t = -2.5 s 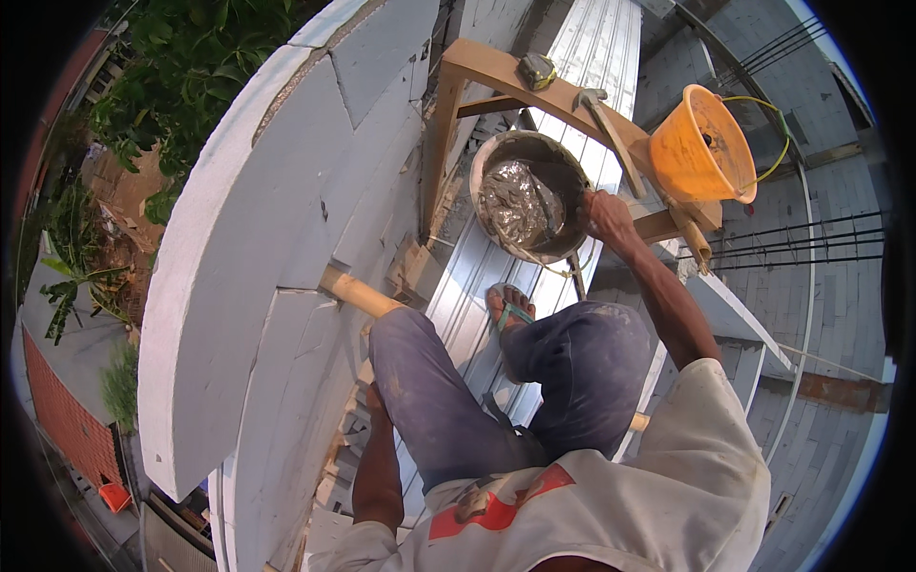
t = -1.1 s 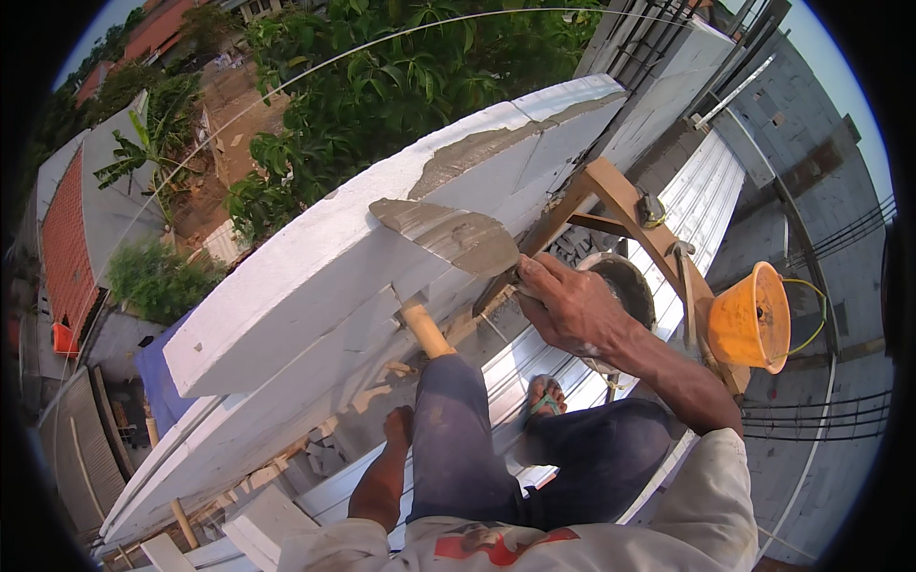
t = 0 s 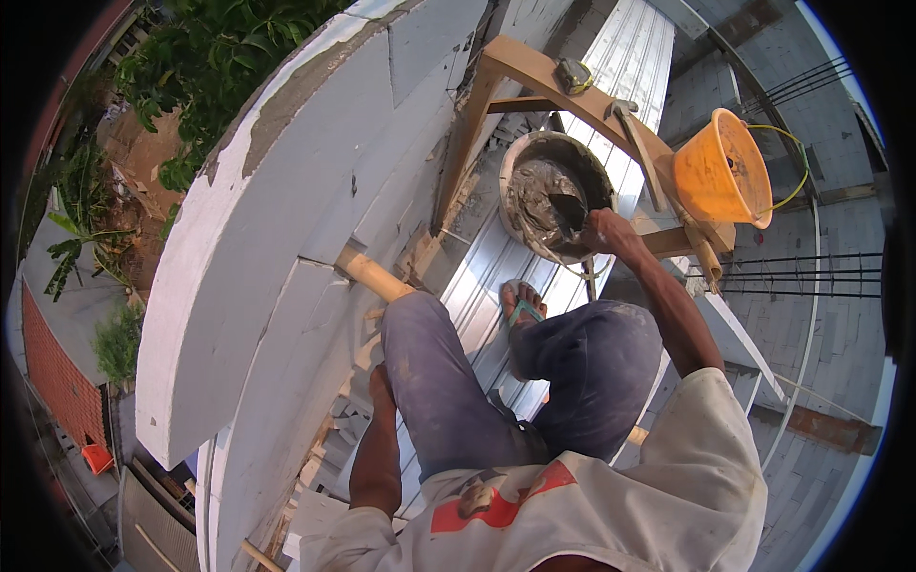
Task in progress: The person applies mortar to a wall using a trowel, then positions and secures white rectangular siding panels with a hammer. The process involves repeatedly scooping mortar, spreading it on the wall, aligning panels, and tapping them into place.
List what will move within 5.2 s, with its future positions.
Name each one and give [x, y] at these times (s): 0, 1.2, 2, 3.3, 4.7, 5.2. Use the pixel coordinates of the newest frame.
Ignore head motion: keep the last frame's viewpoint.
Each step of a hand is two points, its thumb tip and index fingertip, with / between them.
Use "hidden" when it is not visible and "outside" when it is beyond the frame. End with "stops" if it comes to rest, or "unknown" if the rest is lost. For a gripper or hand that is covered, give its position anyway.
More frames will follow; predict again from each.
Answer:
steel trowel with wooden handle: [568, 214] [287, 178] [567, 189] outside [562, 55] outside
right hand: [589, 229]/[599, 226] [387, 192]/[343, 161] [586, 215]/[602, 216] outside [600, 94]/[603, 110] outside

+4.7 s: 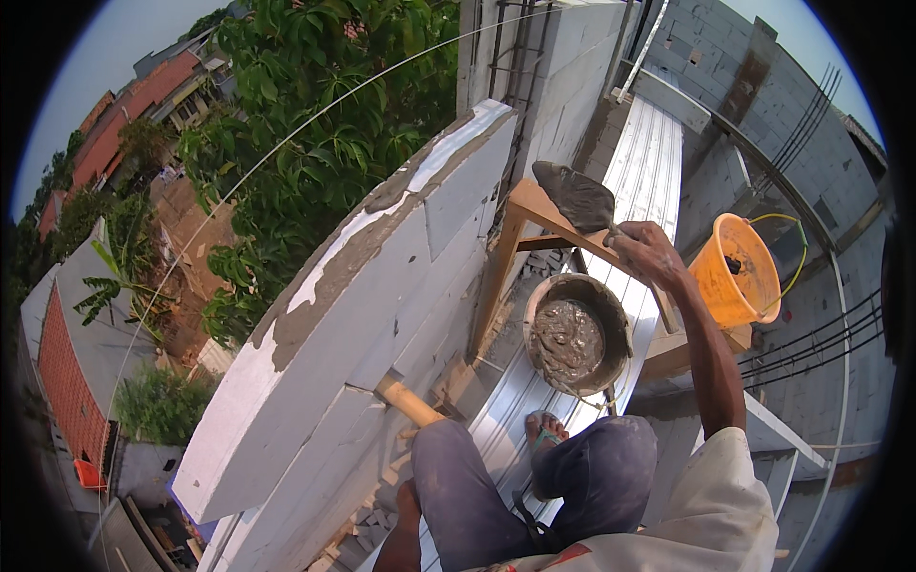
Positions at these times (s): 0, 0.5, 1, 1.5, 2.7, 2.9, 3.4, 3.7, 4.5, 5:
steel trowel with wooden handle: [581, 200] [486, 120] [394, 201] [502, 269] [579, 351] stops
white rectangular block: outside outside outside outside outside outside outside outside outside [371, 510]
left hand: [423, 483]/[423, 481] [407, 482]/[417, 481] [416, 480]/[419, 482] [418, 477]/[419, 479] [415, 488]/[411, 488] [419, 493]/[413, 492] [387, 566]/[352, 560] outside outside outside
right hand: [612, 240]/[616, 253] [542, 147]/[538, 140] [462, 232]/[450, 200] [542, 340]/[542, 307] [639, 452]/[623, 443] [664, 434]/[649, 403] [605, 384]/[584, 375] [572, 349]/[548, 352] [535, 417]/[519, 403] [529, 423]/[518, 414]

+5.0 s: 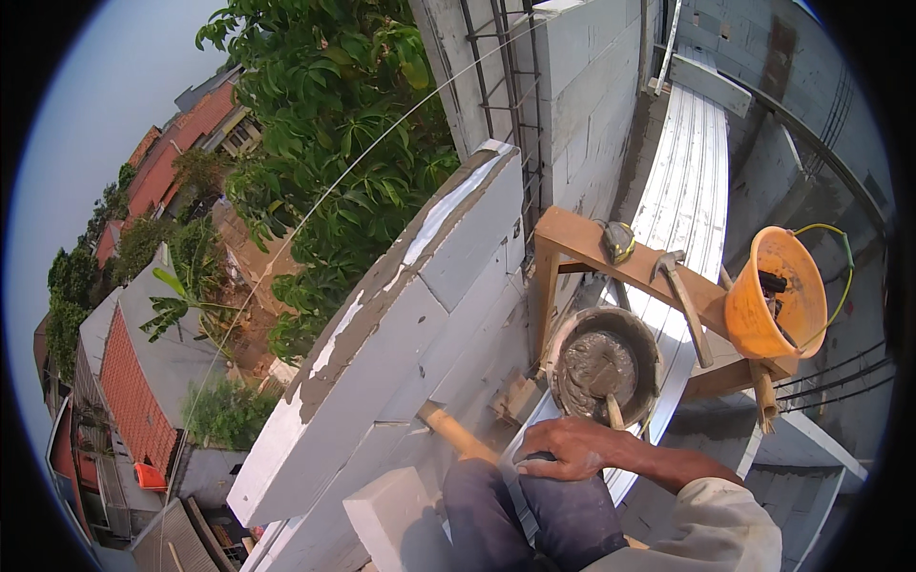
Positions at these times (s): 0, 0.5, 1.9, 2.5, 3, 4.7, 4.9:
white rectangular block: [398, 526] [407, 493] [345, 206] [403, 191] [409, 190] [343, 312] [360, 310]
left hand: outside outside/[344, 547] [281, 290]/[269, 223] [356, 244]/[327, 198] [378, 238]/[336, 203] [331, 470]/[259, 438] [344, 448]/[278, 406]
right hand: [526, 471]/[524, 458] [493, 535]/[496, 501] [353, 217]/[412, 258] [416, 169]/[443, 226] [437, 164]/[435, 228] [480, 178]/[381, 156] [482, 163]/[388, 153]

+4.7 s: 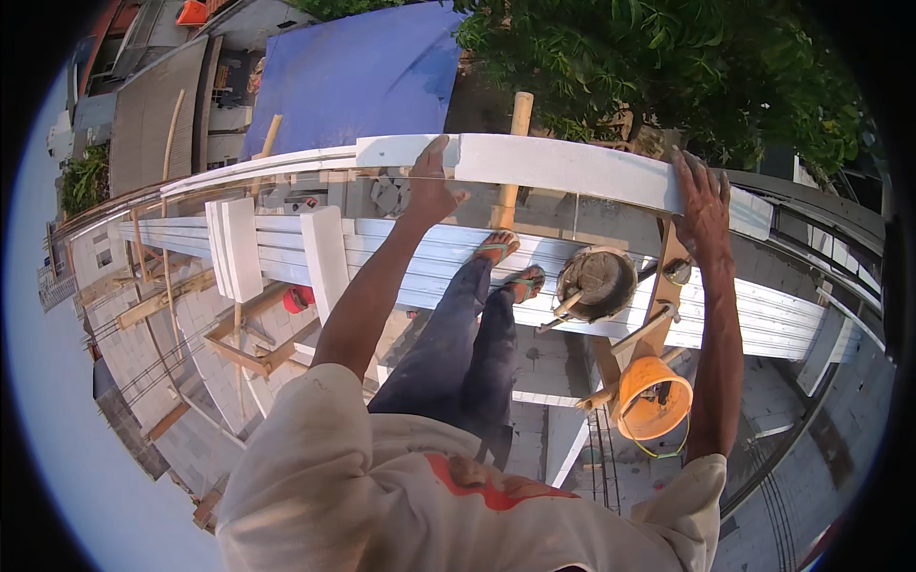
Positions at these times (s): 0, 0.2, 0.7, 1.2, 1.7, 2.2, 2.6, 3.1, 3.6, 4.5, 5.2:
white rectangular block: [572, 169] [578, 170] [584, 164] [581, 160] [586, 172] [618, 187] [626, 190] [613, 192] [613, 188] [635, 169] [650, 147]
left hand: [468, 193]/[446, 140] [484, 185]/[475, 133] [487, 186]/[486, 133] [488, 177]/[490, 131] [484, 168]/[482, 133] [518, 267]/[531, 237] [555, 210]/[576, 141] [533, 175]/[561, 140] [546, 193]/[553, 142] [530, 186]/[541, 122] [614, 179]/[663, 146]
right hand: [681, 219]/[681, 155] [692, 217]/[685, 154] [701, 216]/[694, 158] [701, 212]/[692, 162] [704, 213]/[709, 164] [757, 253]/[783, 218] [728, 273]/[746, 224] [740, 243]/[739, 199] [742, 242]/[737, 199] [613, 281]/[640, 254] [605, 337]/[612, 345]

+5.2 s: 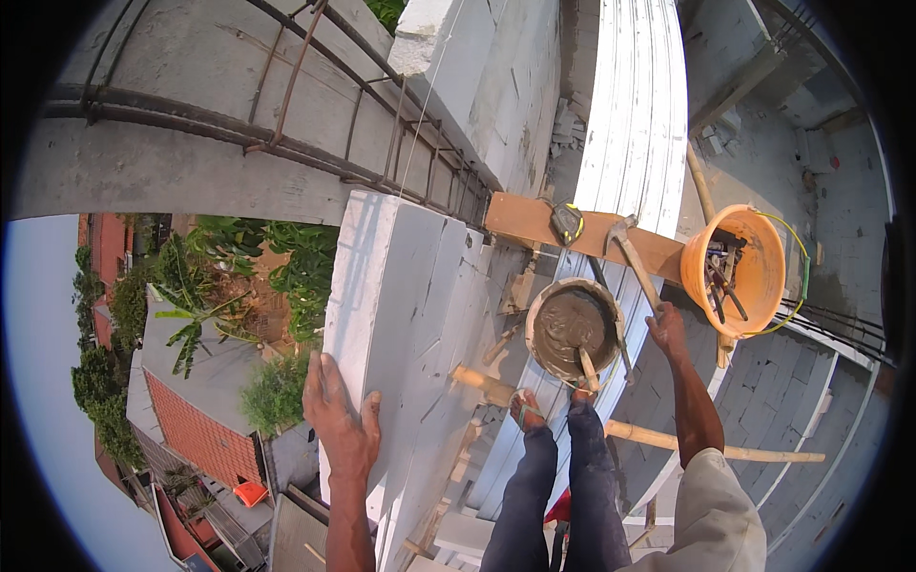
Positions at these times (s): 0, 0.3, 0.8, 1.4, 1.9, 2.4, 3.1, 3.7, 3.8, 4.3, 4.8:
white rectangular block: [375, 307] [360, 304] [378, 308] [394, 312] [397, 312] [393, 312] [395, 308] [394, 362] [390, 362] [403, 352] [395, 350]
claw hammer with wooden handle: [635, 263] [635, 255] [624, 259] [440, 316] [442, 315] [409, 322] [364, 292] [389, 286] [392, 270] [428, 238] [409, 218]
left hand: [373, 400]/[324, 362] [363, 388]/[314, 354] [381, 371]/[320, 345] [391, 356]/[332, 334] [392, 356]/[333, 333] [395, 353]/[336, 332] [397, 352]/[338, 329] [403, 348]/[339, 325] [402, 374]/[339, 352] [433, 472]/[399, 475] [410, 436]/[394, 428]
right hand: [647, 320]/[661, 307] [643, 287]/[656, 261] [628, 292]/[623, 298] [462, 312]/[448, 333] [461, 313]/[445, 334] [445, 354]/[463, 336] [434, 318]/[452, 297] [451, 291]/[465, 263] [455, 285]/[468, 259] [493, 245]/[500, 220] [432, 225]/[472, 199]

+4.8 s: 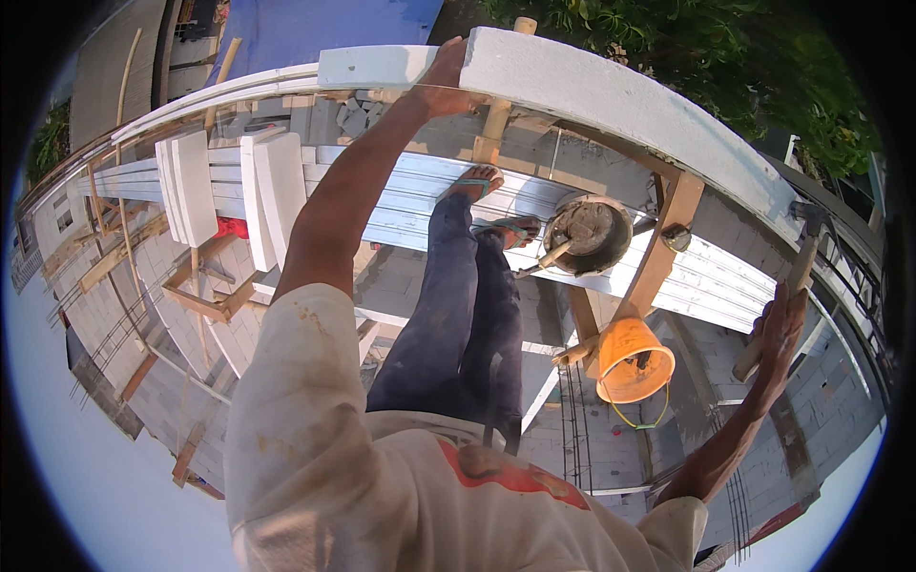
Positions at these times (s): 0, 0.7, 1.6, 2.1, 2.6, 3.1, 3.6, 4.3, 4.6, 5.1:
white rectangular block: [637, 107] [641, 103] [670, 131] [702, 139] [708, 141] [710, 141] [709, 142] [714, 148] stops
claw hammer with wooden handle: [796, 279] [804, 277] [778, 271] [765, 242] [752, 223] [750, 239] [749, 223] [752, 227] [747, 228] [751, 217]
left hand: [492, 92]/[495, 69] [505, 87]/[503, 50] [627, 170]/[650, 151] [714, 134]/[689, 114] [712, 123]/[690, 105] [712, 121]/[689, 103] [715, 120]/[692, 102] [711, 116]/[687, 99] stops
right hand: [785, 281]/[780, 294] [796, 292]/[799, 289] [754, 281]/[761, 285] [740, 255]/[750, 266] [730, 236]/[737, 247] [734, 243]/[737, 253] [729, 234]/[734, 246] [732, 236]/[734, 250] [729, 238]/[730, 250] [728, 234]/[728, 245]

